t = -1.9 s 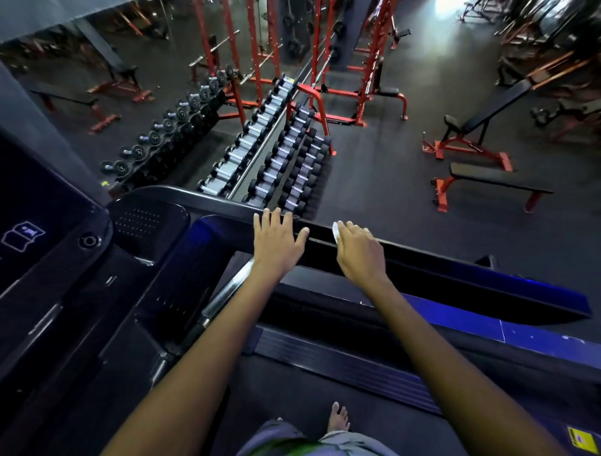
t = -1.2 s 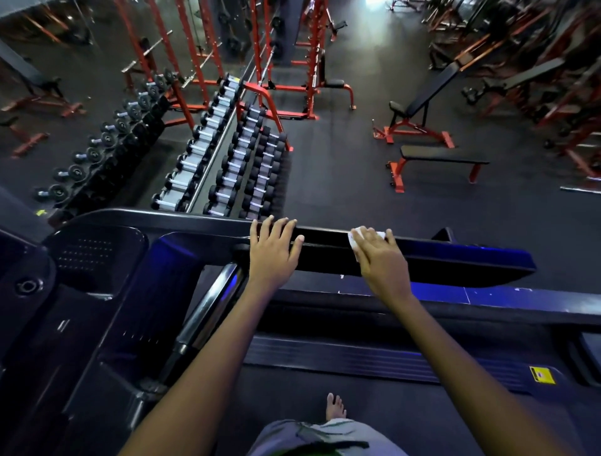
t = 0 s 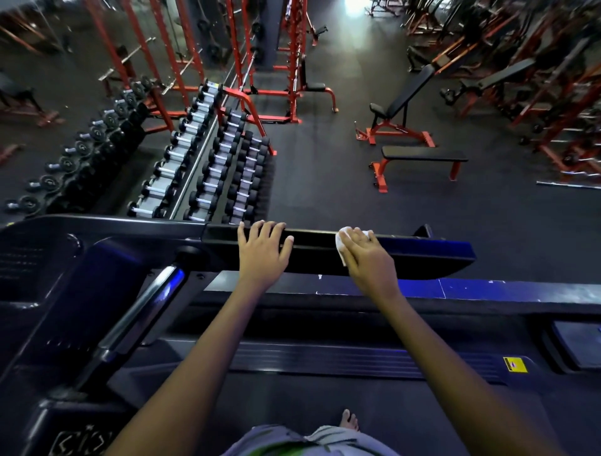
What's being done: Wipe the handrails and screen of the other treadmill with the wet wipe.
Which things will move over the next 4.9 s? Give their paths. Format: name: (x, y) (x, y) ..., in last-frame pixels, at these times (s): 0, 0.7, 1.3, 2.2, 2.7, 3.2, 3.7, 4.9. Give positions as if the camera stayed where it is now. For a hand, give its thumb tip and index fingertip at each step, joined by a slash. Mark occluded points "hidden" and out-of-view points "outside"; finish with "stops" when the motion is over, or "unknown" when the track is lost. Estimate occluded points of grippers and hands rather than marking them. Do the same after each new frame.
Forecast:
white wet wipe: (343, 242) (359, 241) (401, 241) (434, 241) (452, 245) (462, 247) (441, 242) (379, 241)
left hand: (289, 237)/(279, 232) (313, 237)/(304, 235) (362, 253)/(349, 235) (402, 249)/(382, 234) (404, 250)/(383, 236) (405, 253)/(384, 237) (396, 260)/(382, 231) (338, 269)/(327, 228)
right hand: (346, 245)/(344, 233) (360, 251)/(357, 236) (403, 247)/(399, 238) (432, 248)/(427, 237) (452, 252)/(447, 240) (462, 261)/(458, 246) (443, 253)/(440, 244) (380, 255)/(374, 245)

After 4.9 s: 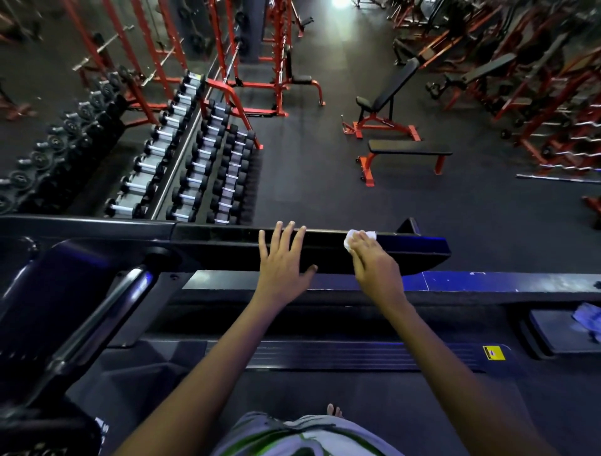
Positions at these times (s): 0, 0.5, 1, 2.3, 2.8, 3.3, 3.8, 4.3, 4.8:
white wet wipe: (354, 238) (335, 233) (307, 233) (245, 230) (206, 232) (176, 233) (197, 247) (220, 259) (238, 261)
left hand: (314, 267)/(302, 226) (281, 267)/(261, 226) (263, 253)/(246, 216) (215, 252)/(202, 213) (178, 256)/(172, 215) (176, 262)/(166, 216) (176, 260)/(167, 215) (178, 257)/(174, 217) (178, 256)/(173, 218)
right hand: (355, 252)/(350, 243) (340, 251)/(331, 231) (318, 240)/(305, 222) (248, 227)/(247, 219) (212, 233)/(213, 225) (193, 249)/(191, 239) (223, 282)/(190, 267) (249, 272)/(245, 268) (247, 277)/(247, 280)

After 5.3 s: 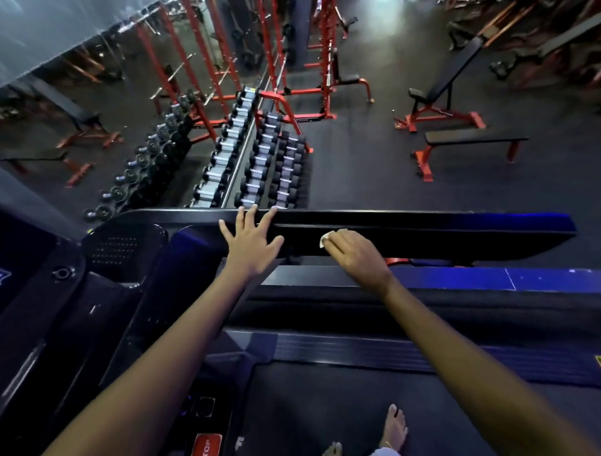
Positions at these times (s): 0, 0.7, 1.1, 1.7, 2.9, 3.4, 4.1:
white wet wipe: (326, 240) (353, 242) (369, 254) (368, 231) (406, 242) (405, 257) (437, 241)
left hand: (278, 235)/(273, 207) (301, 224)/(300, 204) (301, 223)/(300, 204) (302, 226)/(303, 203) (352, 228)/(350, 206) (356, 224)/(351, 204) (402, 233)/(419, 213)
right hand: (331, 240)/(326, 240) (355, 244)/(349, 241) (361, 256)/(359, 254) (367, 239)/(362, 233) (397, 247)/(391, 246) (398, 260)/(401, 255) (442, 243)/(437, 237)

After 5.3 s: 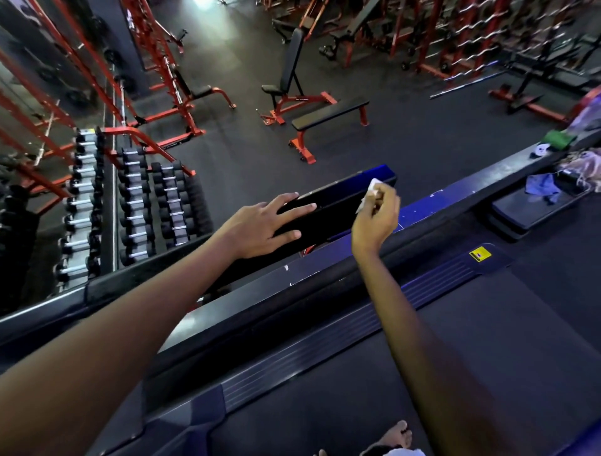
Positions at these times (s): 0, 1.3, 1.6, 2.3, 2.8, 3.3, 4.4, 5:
white wet wipe: (372, 190) (387, 190) (384, 201) (316, 234) (331, 219) (338, 207) (277, 252) (255, 266)
left hand: (300, 229)/(315, 199) (299, 224)/(316, 197) (299, 224)/(317, 198) (301, 226)/(316, 197) (300, 225)/(313, 195) (288, 238)/(278, 201) (228, 274)/(195, 230) (209, 292)/(183, 244)
right hand: (370, 199)/(369, 189) (386, 198)/(386, 187) (382, 209)/(386, 197) (315, 238)/(315, 234) (331, 230)/(326, 222) (343, 218)/(332, 215) (287, 251)/(276, 251) (267, 267)/(273, 264)

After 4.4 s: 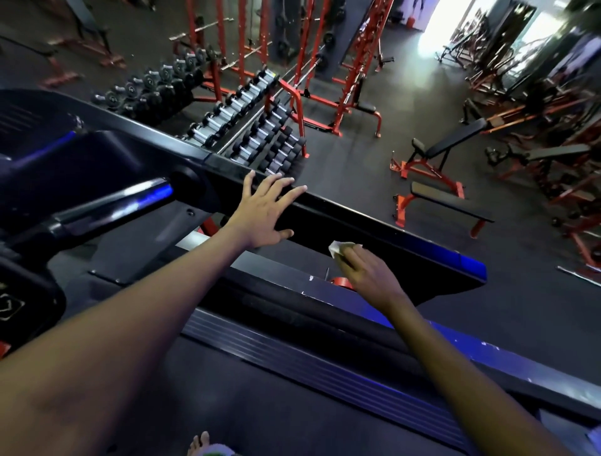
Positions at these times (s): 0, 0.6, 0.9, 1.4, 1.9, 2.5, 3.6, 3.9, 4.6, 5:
white wet wipe: (339, 248) (314, 243) (289, 233) (251, 214) (221, 169) (289, 186) (398, 231) (416, 240) (474, 266) (521, 313)
left hand: (293, 229)/(303, 180) (271, 229)/(288, 182) (211, 212)/(193, 164) (192, 223)/(155, 171) (191, 221)/(157, 173) (237, 209)/(242, 159) (321, 258)/(332, 201) (341, 269)/(348, 210) (385, 287)/(392, 235) (497, 337)/(506, 295)
right hand: (347, 255)/(339, 247) (322, 251)/(327, 255) (292, 241)/(302, 243) (260, 227)/(274, 226) (239, 187)/(227, 173) (282, 211)/(285, 188) (392, 258)/(385, 232) (416, 270)/(406, 241) (482, 295)/(465, 258) (544, 331)/(519, 307)

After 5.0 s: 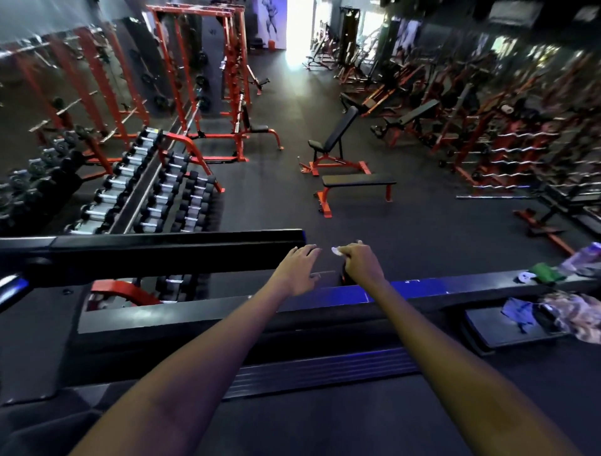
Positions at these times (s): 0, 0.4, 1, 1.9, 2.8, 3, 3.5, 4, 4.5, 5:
white wet wipe: (337, 251) (373, 245) (382, 214) (329, 213) (280, 233) (279, 235) (278, 239) (285, 239) (277, 238) (264, 229)
left hand: (317, 275)/(317, 245) (363, 266)/(355, 242) (373, 223)/(359, 207) (329, 221)/(307, 216) (279, 225)/(250, 239) (280, 225)/(251, 236) (269, 234)/(242, 241) (274, 233)/(254, 242) (267, 241)/(249, 245) (274, 237)/(257, 239)
right hand: (351, 256)/(336, 248) (382, 249)/(373, 250) (390, 217)/(385, 222) (333, 209)/(324, 212) (289, 233)/(278, 236) (291, 236)/(279, 236) (288, 245)/(279, 240) (292, 242)/(284, 239) (285, 244)/(275, 239) (276, 236)/(262, 235)

